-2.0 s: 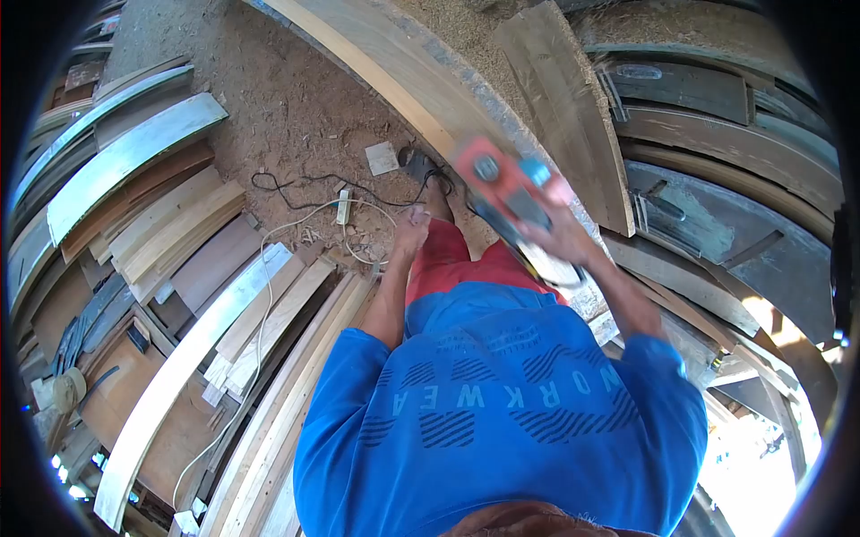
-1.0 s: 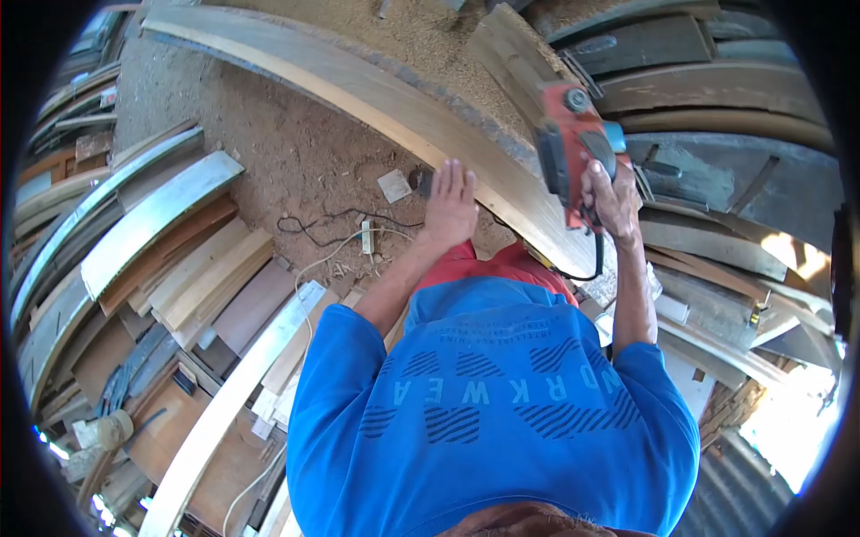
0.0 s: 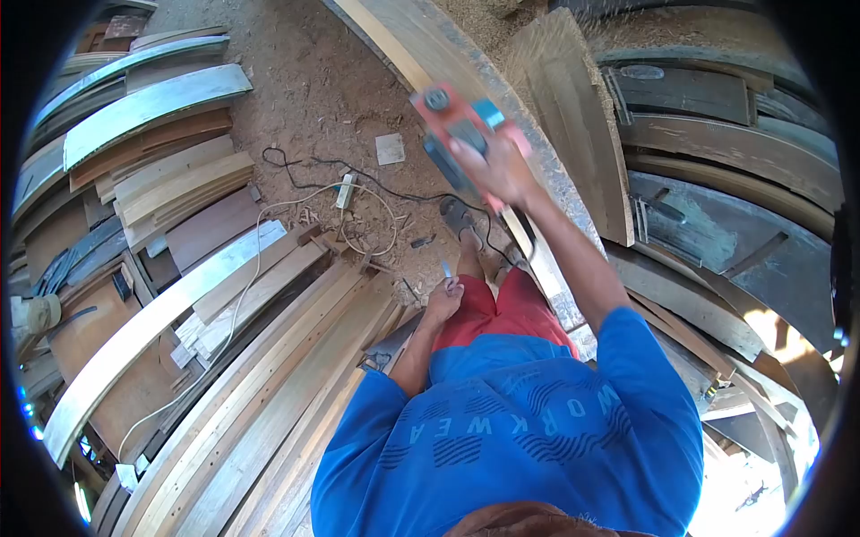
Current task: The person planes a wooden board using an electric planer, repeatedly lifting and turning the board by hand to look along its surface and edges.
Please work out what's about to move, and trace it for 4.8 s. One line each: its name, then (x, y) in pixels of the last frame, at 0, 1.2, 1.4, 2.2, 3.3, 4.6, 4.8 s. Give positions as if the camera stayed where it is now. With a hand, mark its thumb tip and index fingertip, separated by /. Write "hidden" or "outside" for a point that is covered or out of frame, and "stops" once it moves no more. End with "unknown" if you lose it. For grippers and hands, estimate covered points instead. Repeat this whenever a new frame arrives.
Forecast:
red electric planer: (464, 141) (547, 257) (539, 208) (630, 309) (595, 285) (592, 276) (593, 332)
long pale wooden board: (430, 60) (430, 60) (430, 60) (430, 60) (404, 123) (426, 98) (446, 102)
left hand: (462, 284)/(456, 277) (480, 291)/(475, 284) (506, 288)/(489, 276) (564, 257)/(555, 224) (505, 305)/(475, 298) (547, 302)/(557, 294) (601, 378)/(623, 355)
right hand: (452, 149)/(465, 127) (549, 283)/(554, 250) (548, 227)/(546, 213) (634, 314)/(631, 322) (593, 303)/(598, 304) (595, 298)/(606, 287) (618, 357)/(634, 293)

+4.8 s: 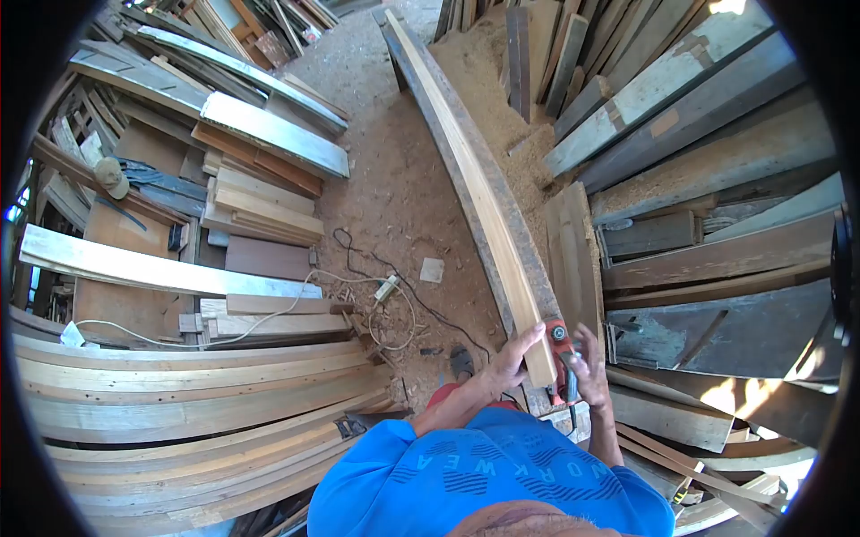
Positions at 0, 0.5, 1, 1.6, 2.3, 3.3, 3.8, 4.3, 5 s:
red electric planer: (562, 360) (562, 360) (562, 360) (562, 360) (562, 360) (562, 360) (560, 354) (564, 360) (541, 353)
long pale wooden board: (486, 208) (492, 177) (469, 135) (472, 154) (438, 217) (429, 198) (467, 257) (481, 273) (499, 250)
left hand: (540, 323)/(559, 331) (510, 300)/(520, 210) (465, 309)/(475, 167) (456, 297)/(501, 199) (325, 332)/(459, 229) (329, 284)/(544, 196) (478, 345)/(499, 345) (503, 346)/(502, 349) (512, 436)/(511, 432)
right hand: (563, 363)/(578, 332) (518, 349)/(593, 264) (483, 336)/(574, 241) (492, 341)/(570, 250) (494, 480)/(493, 475) (570, 322)/(569, 308) (557, 364)/(571, 359) (566, 367)/(570, 362) (548, 366)/(546, 371)

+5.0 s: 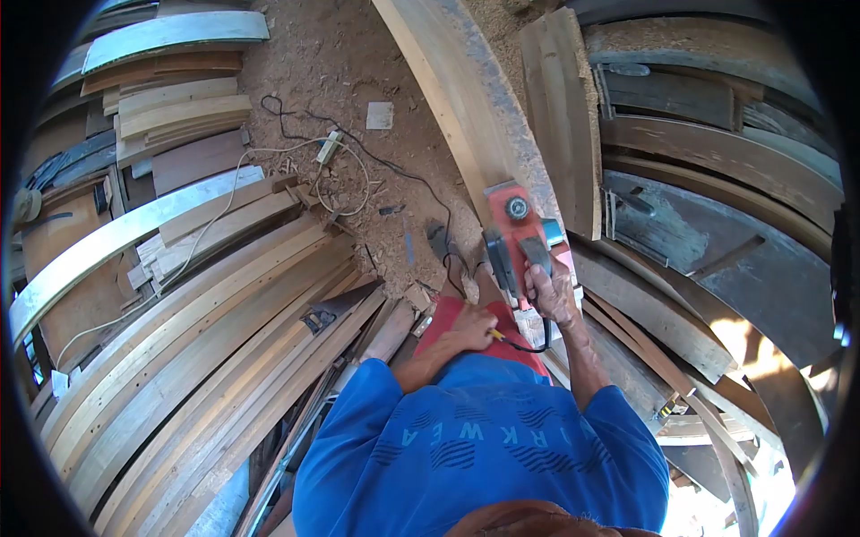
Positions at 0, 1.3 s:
red electric planer: (521, 244) (487, 161)
left hand: (489, 335)/(488, 329) (438, 304)/(433, 297)
right hand: (532, 269)/(528, 269) (506, 197)/(509, 177)

